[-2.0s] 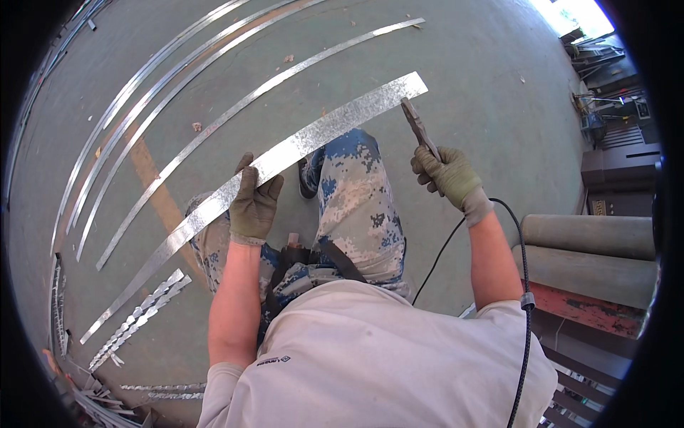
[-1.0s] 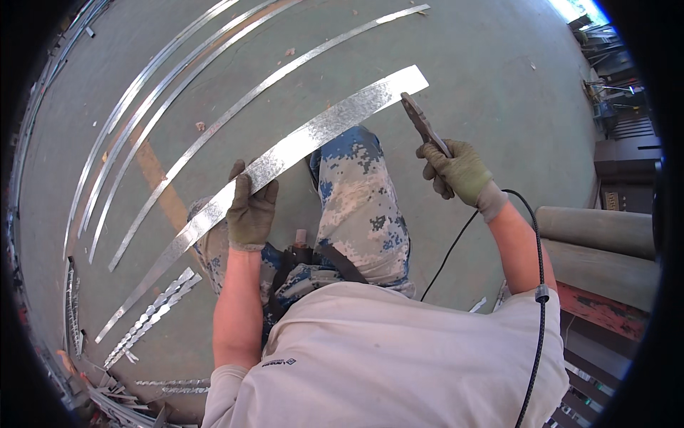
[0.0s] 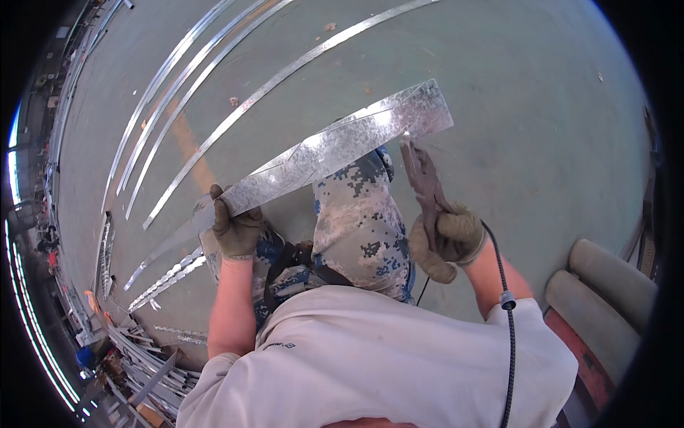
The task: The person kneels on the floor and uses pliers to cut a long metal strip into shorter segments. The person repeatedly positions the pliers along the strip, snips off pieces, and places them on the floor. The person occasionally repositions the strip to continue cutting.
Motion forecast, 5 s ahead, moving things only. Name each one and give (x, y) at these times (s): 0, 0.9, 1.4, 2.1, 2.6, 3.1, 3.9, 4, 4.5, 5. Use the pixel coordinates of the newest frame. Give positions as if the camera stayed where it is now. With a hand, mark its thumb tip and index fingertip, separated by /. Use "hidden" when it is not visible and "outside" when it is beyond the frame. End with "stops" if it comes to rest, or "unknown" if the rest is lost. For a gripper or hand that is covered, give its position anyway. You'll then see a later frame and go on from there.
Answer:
metal pliers: (425, 186) (389, 192) (398, 181) (402, 172) (388, 184) (381, 196) (380, 188) (383, 188) (373, 202) (369, 193)
left hand: (215, 206)/(213, 187) (241, 181)/(242, 162) (245, 180)/(246, 162) (243, 181)/(245, 161) (244, 182)/(244, 163) (234, 193)/(233, 173) (242, 183)/(242, 165) (246, 181)/(248, 163) stops
right hand: (449, 219)/(416, 247) (382, 216)/(382, 210) (387, 205)/(393, 203) (395, 199)/(406, 188) (375, 207)/(382, 214) (377, 223)/(371, 226) (384, 215)/(361, 216) (384, 209)/(362, 209) (356, 228)/(357, 217) (360, 218)/(365, 212)

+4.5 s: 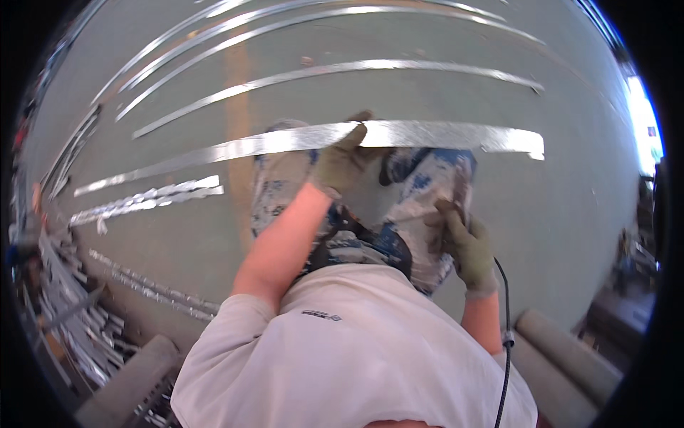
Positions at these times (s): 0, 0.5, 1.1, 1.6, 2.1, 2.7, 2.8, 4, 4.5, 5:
metal pliers: (463, 195) (455, 189) (455, 185) (445, 185) (448, 187) (445, 186) (446, 187) (455, 181) (455, 177) (459, 183)
left hand: (359, 127)/(365, 115) (352, 127)/(362, 113) (349, 129)/(359, 114) (345, 130)/(353, 113) (345, 131)/(353, 115) (328, 138)/(334, 120) (328, 139)/(333, 121) (342, 127)/(354, 112) (343, 128)/(355, 112) (348, 127)/(357, 115)
right hand: (448, 209)/(435, 204) (445, 204)/(439, 204) (444, 199)/(439, 199) (434, 202)/(429, 202) (439, 198)/(430, 210) (445, 210)/(429, 209) (446, 211)/(428, 210) (457, 200)/(430, 201) stops

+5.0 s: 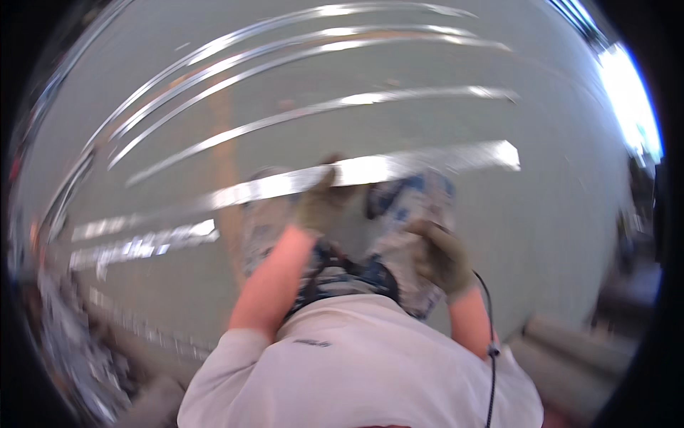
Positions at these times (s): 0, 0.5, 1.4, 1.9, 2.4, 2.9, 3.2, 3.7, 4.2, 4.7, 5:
long galvanized metal strip: (344, 172) (366, 172) (367, 169) (368, 169) (345, 173) (354, 171) (355, 172) (354, 172) (356, 173) (351, 176) (346, 174)
metal pliers: (436, 212) (444, 205) (444, 202) (441, 203) (417, 226) (408, 220) (401, 218) (398, 215) (391, 218) (390, 217) (385, 213)
left hand: (329, 170)/(338, 158) (346, 166)/(356, 153) (350, 165)/(358, 152) (349, 165)/(357, 152) (333, 170)/(342, 154) (335, 169)/(345, 154) (337, 169)/(346, 153) (337, 169)/(347, 155) (338, 170)/(347, 156) (334, 172)/(343, 157) (329, 171)/(339, 156)
right hand: (433, 226)/(413, 228) (448, 223)/(425, 216) (447, 220)/(426, 211) (443, 221)/(423, 211) (420, 232)/(408, 227) (401, 236)/(395, 236) (392, 235)/(391, 235) (389, 232)/(395, 223) (378, 228)/(377, 236) (383, 237)/(373, 241) (390, 240)/(362, 241)

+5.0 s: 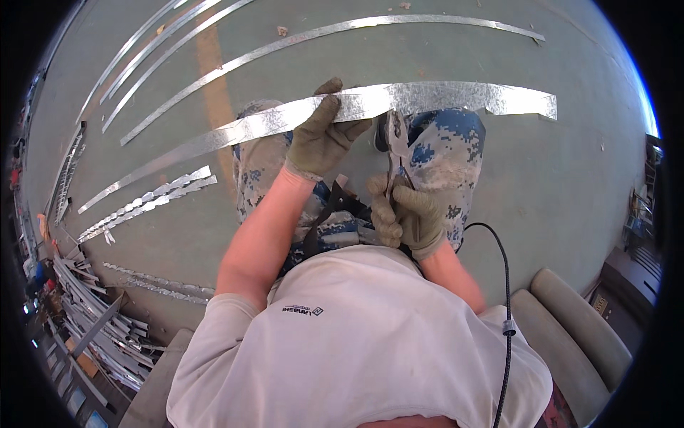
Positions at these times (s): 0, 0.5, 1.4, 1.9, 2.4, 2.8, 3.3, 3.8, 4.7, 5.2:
long galvanized metal strip: (348, 104) (337, 100) (325, 107) (324, 109) (325, 109) (327, 110) (331, 106) (328, 102) (342, 100) (337, 102)
metal pliers: (398, 152) (398, 155) (391, 151) (387, 155) (382, 157) (383, 152) (386, 152) (406, 152) (498, 161) (494, 156)
left hand: (326, 101)/(338, 83) (318, 95)/(341, 78) (329, 98)/(349, 81) (304, 90)/(346, 84) (297, 94)/(335, 86) (289, 96)/(332, 86) (286, 97)/(321, 84) (253, 107)/(276, 90) (268, 107)/(283, 91) (269, 108)/(282, 91)
right hand: (403, 185)/(370, 186) (392, 177)/(380, 170) (378, 173)/(381, 167) (373, 172)/(375, 179) (374, 182)/(363, 181) (392, 188)/(361, 186) (395, 187)/(360, 183) (416, 189)/(379, 186) (495, 192)/(466, 174) (495, 182)/(466, 173)

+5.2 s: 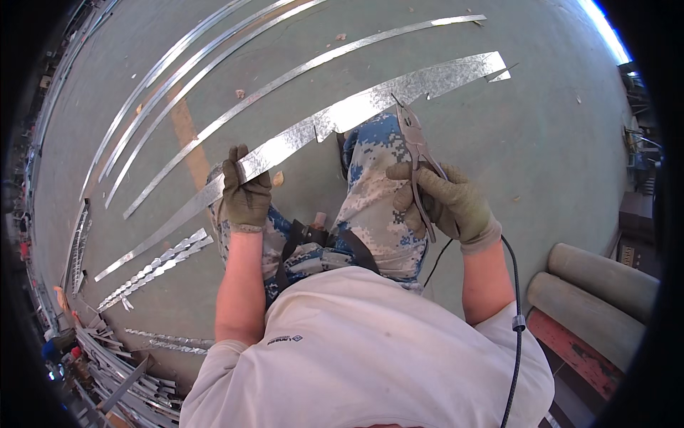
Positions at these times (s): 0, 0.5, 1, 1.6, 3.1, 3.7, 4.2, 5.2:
long galvanized metal strip: (280, 148) (271, 158) (270, 153) (268, 140) (279, 145) (277, 144) (277, 144) (270, 149)
metal pliers: (416, 148) (407, 159) (404, 147) (362, 167) (362, 164) (363, 164) (363, 163) (343, 165)
left hand: (225, 167)/(232, 151) (212, 177)/(219, 159) (222, 168)/(229, 152) (240, 138)/(253, 124) (285, 126)/(298, 112) (281, 127)/(295, 113) (280, 127)/(294, 113) (269, 135)/(281, 115)
right hand: (423, 172)/(396, 174) (418, 199)/(385, 202) (404, 179)/(373, 171) (360, 195)/(345, 186) (352, 187)/(357, 189) (357, 187)/(366, 176) (354, 188)/(361, 181) (355, 192)/(326, 197)

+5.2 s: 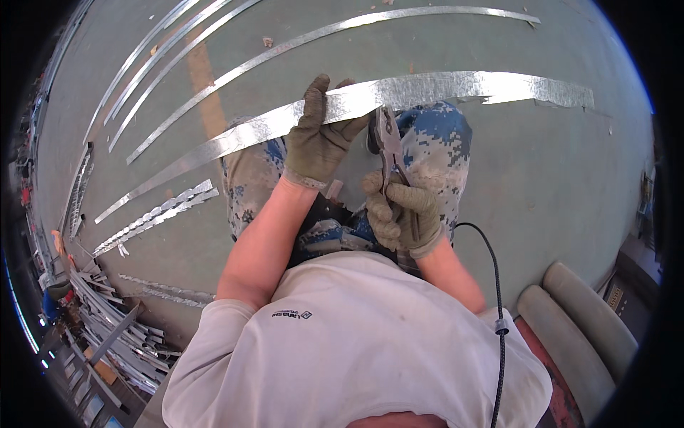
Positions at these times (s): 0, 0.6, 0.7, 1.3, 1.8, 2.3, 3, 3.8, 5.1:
long galvanized metal strip: (305, 113) (287, 116) (288, 115) (297, 115) (296, 115) (299, 117) (293, 122) (263, 126) (310, 99)
metal pliers: (390, 152) (382, 159) (383, 157) (385, 148) (384, 150) (382, 156) (372, 158) (379, 152) (448, 133)
left hand: (307, 98)/(323, 78) (291, 93)/(332, 80) (291, 93)/(333, 80) (306, 94)/(341, 81) (305, 94)/(339, 81) (306, 97)/(340, 84) (299, 104)/(328, 86) (253, 109)/(268, 94) (306, 78)/(339, 60)
right hand: (398, 184)/(365, 183) (377, 181)/(371, 173) (376, 180)/(374, 173) (371, 173)/(376, 171) (370, 173)/(373, 171) (370, 173)/(368, 177) (379, 185)/(349, 189) (390, 186)/(357, 180) (445, 161)/(416, 140)

